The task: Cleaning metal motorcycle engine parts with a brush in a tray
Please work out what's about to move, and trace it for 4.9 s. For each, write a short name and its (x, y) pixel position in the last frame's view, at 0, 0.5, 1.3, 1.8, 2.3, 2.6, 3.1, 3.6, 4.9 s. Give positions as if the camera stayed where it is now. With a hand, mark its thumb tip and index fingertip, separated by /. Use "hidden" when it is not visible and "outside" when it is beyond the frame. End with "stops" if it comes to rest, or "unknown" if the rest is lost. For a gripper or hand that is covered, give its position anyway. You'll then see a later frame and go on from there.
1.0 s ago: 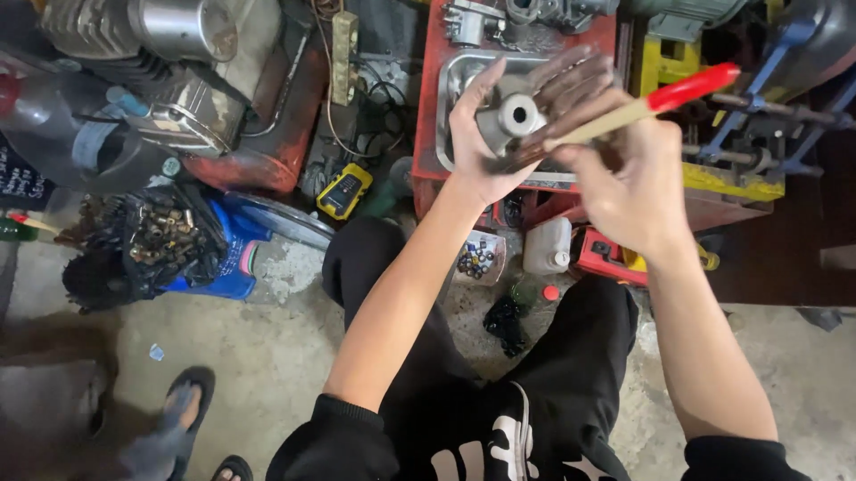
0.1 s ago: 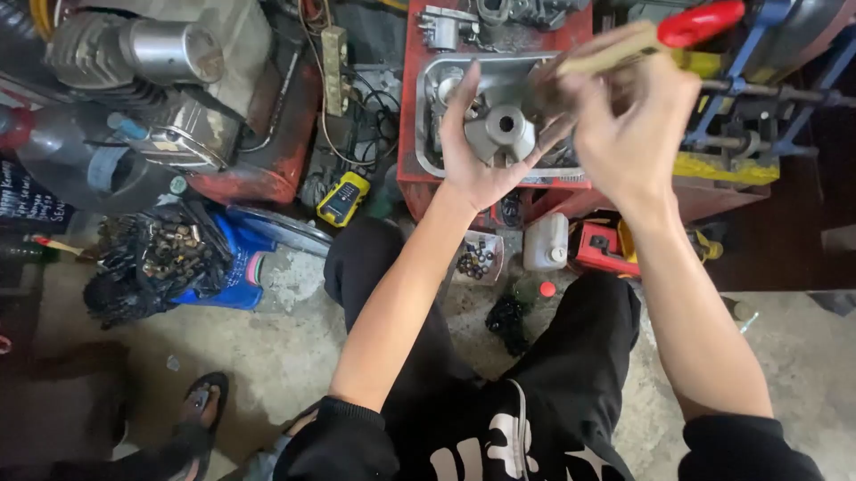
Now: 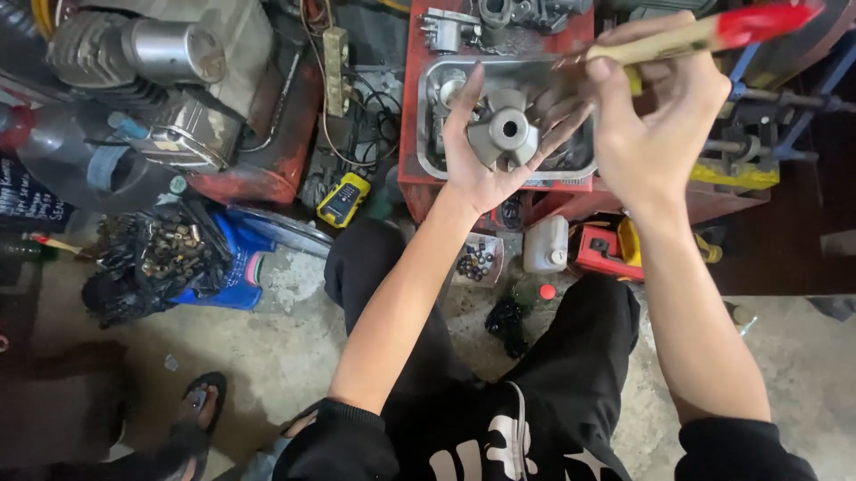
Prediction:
wooden paintbrush with red handle tip: (679, 40) (625, 52) (607, 52) (610, 68) (647, 57) (656, 81) (662, 77) (636, 81) (652, 84)
left hand: (478, 68)/(557, 68) (467, 67)/(552, 63) (466, 74)/(562, 109) (466, 75)/(565, 102) (468, 75)/(561, 78) (463, 76)/(568, 71) (459, 79)/(568, 62) (464, 78)/(579, 67) (464, 80)/(556, 59)
right hand: (601, 53)/(607, 42) (580, 76)/(588, 55) (561, 96)/(553, 85) (564, 104)/(556, 84) (587, 74)/(591, 67) (593, 87)/(599, 75) (615, 94)/(610, 84) (582, 107)/(588, 86) (596, 90)/(600, 86)

